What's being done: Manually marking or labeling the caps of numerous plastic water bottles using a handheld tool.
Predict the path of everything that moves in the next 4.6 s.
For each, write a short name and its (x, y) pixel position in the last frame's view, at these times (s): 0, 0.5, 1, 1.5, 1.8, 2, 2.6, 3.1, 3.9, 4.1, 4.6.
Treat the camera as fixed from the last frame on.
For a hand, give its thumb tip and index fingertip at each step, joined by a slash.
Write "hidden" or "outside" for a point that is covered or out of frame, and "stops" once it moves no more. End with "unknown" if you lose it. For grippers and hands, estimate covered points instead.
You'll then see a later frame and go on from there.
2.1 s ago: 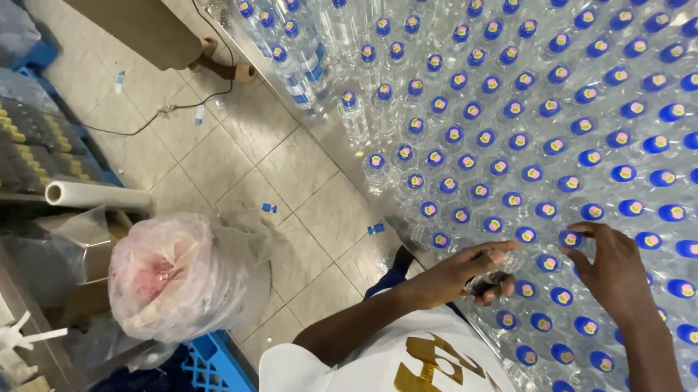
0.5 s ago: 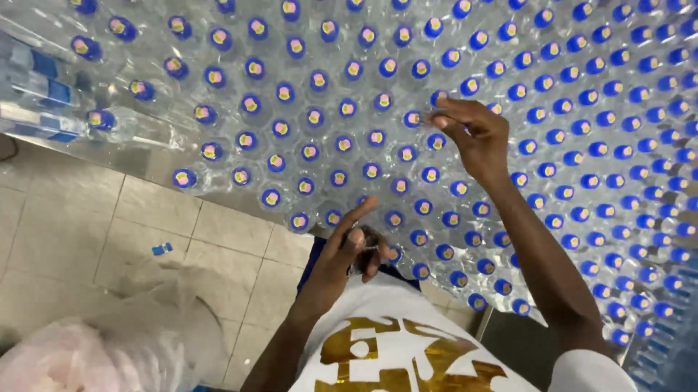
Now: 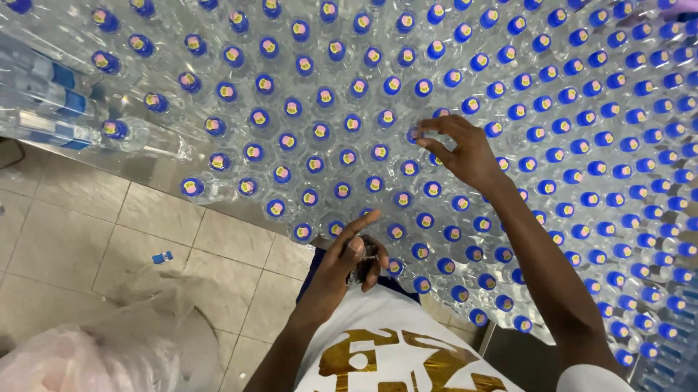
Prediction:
bundle of clear plastic cap seals: (363, 261) (355, 262) (351, 258) (364, 266) (365, 269) (362, 268) (332, 257) (307, 267) (323, 269) (329, 260) (384, 258)
clear plastic cap seal: hidden hidden hidden hidden hidden hidden (387, 120) (393, 83) (392, 83) (383, 79) hidden
left hand: (358, 239)/(377, 215) (352, 241)/(374, 214) (347, 233)/(369, 209) (364, 255)/(371, 204) (364, 253)/(381, 209) (354, 250)/(380, 214) (320, 236)/(348, 216) (292, 242)/(320, 221) (307, 246)/(341, 218) (312, 237)/(338, 204) (389, 243)/(395, 204)
right hand: (418, 143)/(419, 129) (417, 147)/(415, 117) (414, 158)/(401, 115) (377, 246)/(362, 225) (373, 247)/(359, 206) (367, 244)/(350, 211) (394, 119)/(389, 115) (393, 86)/(397, 77) (392, 93)/(384, 76) (402, 96)/(381, 55) (390, 262)/(383, 239)

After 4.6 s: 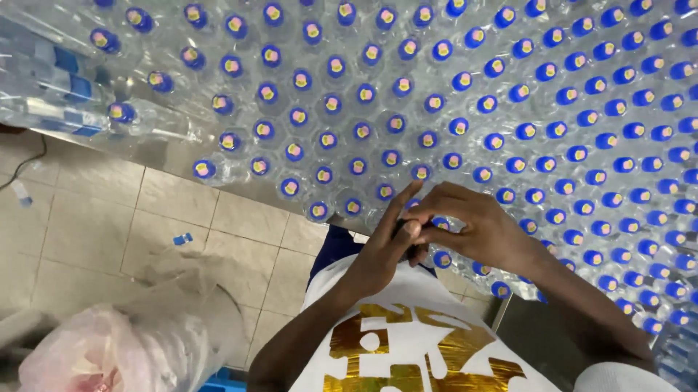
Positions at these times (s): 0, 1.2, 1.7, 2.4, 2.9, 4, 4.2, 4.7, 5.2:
bundle of clear plastic cap seals: (408, 235) (405, 206) (395, 214) (341, 227) (352, 219) (370, 211) (370, 206) (391, 212) (379, 203)
clear plastic cap seal: hidden (428, 191) (422, 203) (454, 11) (445, 49) hidden hidden hidden hidden
left hand: (413, 221)/(418, 179) (424, 209)/(424, 181) (418, 212)/(415, 203) (361, 219)/(358, 215) (374, 211)/(372, 209) (394, 204)/(390, 203) (394, 202)/(386, 198) (417, 210)/(408, 206) (401, 193)/(404, 191)
right hand: (414, 240)/(407, 217) (436, 190)/(422, 169) (427, 210)/(422, 171) (462, 13)/(454, 5) (442, 49)/(449, 37) (444, 66)/(437, 28) (406, 206)/(397, 162) (422, 202)/(414, 177) (418, 189)/(409, 163)

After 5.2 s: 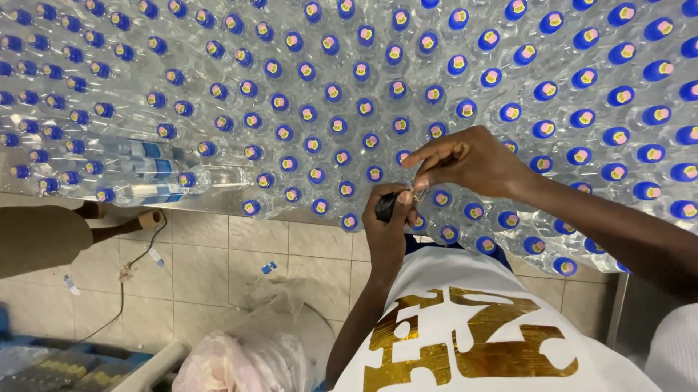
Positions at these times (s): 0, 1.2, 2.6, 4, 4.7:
bundle of clear plastic cap seals: (388, 206) (339, 228) (347, 220) (375, 196) (325, 240)
clear plastic cap seal: (416, 185) outside outside hidden hidden
clear plastic cap seal: hidden hidden hidden (393, 176) outside
left hand: (406, 192)/(410, 189) (352, 209)/(348, 215) (357, 205)/(357, 209) (393, 182)/(392, 179) (331, 221)/(333, 224)
right hand: (417, 185)/(405, 163) outside (433, 10)/outside (397, 186)/(384, 161) outside

